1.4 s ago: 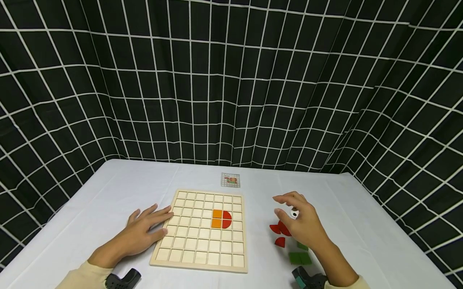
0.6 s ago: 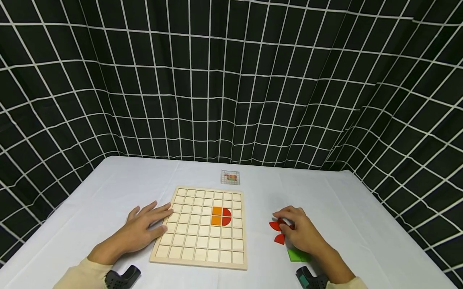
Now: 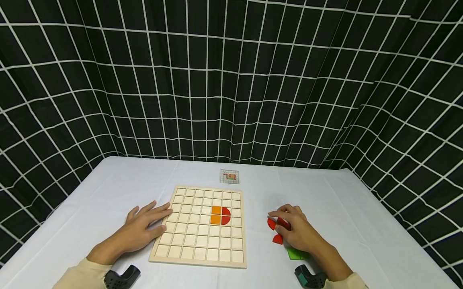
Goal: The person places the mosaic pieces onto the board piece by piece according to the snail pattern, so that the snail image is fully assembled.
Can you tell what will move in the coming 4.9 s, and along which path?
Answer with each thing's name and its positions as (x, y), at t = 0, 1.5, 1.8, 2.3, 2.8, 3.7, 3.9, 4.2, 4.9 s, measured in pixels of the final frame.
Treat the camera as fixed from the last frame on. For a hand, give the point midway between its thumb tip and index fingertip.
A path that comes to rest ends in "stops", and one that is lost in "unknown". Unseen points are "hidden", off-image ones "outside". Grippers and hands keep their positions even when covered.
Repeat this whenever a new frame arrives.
red quarter-circle tile: (271, 224) (224, 202) (213, 201) (207, 207) (207, 210) stops
right hand: (276, 222) (228, 203) (217, 202) (210, 207) (210, 209) (219, 192) (235, 192) (259, 197) (275, 236)

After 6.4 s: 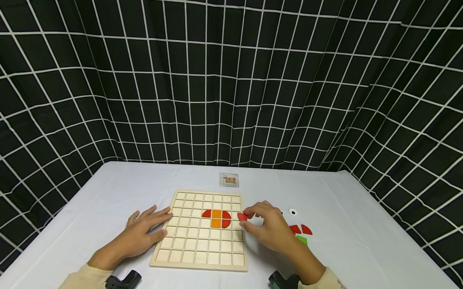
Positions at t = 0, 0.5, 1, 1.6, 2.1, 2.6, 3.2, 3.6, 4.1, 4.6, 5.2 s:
red quarter-circle tile: (242, 217) (216, 209) (207, 216) (205, 221) stops
green square tile: (302, 240) (302, 240) (302, 240) (302, 240) (302, 240) (302, 240) (302, 240) (302, 240) (301, 238) (299, 226) (266, 217)
right hand: (246, 221) (220, 212) (210, 218) (209, 223) (218, 214) (248, 209) (296, 225) (306, 239) (306, 239) (302, 229) (269, 219)

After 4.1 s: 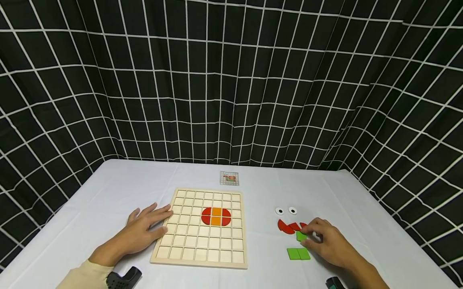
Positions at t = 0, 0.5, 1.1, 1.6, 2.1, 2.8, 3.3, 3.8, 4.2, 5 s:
green square tile: (301, 236) (298, 224) (266, 216) (230, 216) (218, 221) (215, 229) stops
right hand: (305, 238) (302, 227) (269, 218) (234, 219) (221, 225) (218, 231) (236, 216) (283, 214) (306, 220) (307, 222)

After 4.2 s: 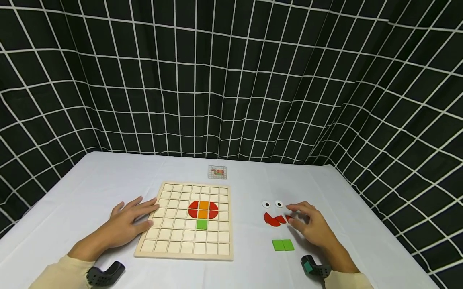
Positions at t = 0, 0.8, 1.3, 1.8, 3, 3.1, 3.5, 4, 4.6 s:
red quarter-circle tile: (289, 218) (292, 214) (285, 202) (238, 209) (212, 224) stops
right hand: (292, 214) (293, 215) (286, 203) (239, 209) (213, 224) (212, 224) (214, 224) (251, 217) (286, 232)

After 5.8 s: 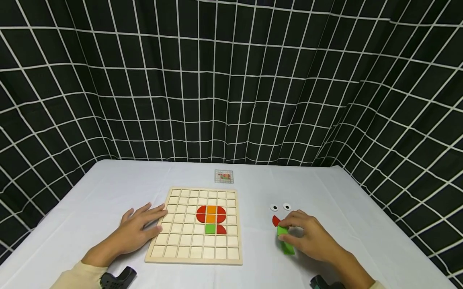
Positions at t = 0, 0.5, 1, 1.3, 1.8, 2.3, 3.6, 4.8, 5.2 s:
green square tile: (282, 231) (243, 221) (210, 223) (201, 224) (199, 227) stops
right hand: (283, 233) (244, 224) (212, 225) (202, 225) (200, 228) (200, 229) (279, 209) (287, 227) (282, 220)

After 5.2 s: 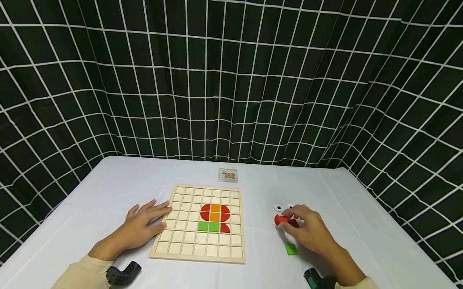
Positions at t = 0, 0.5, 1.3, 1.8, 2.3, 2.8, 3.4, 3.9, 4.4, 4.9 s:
red quarter-circle tile: (282, 219) (240, 210) (197, 214) (192, 222) stops
right hand: (286, 221) (243, 214) (199, 217) (193, 224) (192, 225) (196, 222) (254, 221) (285, 232) (294, 249) (292, 242)

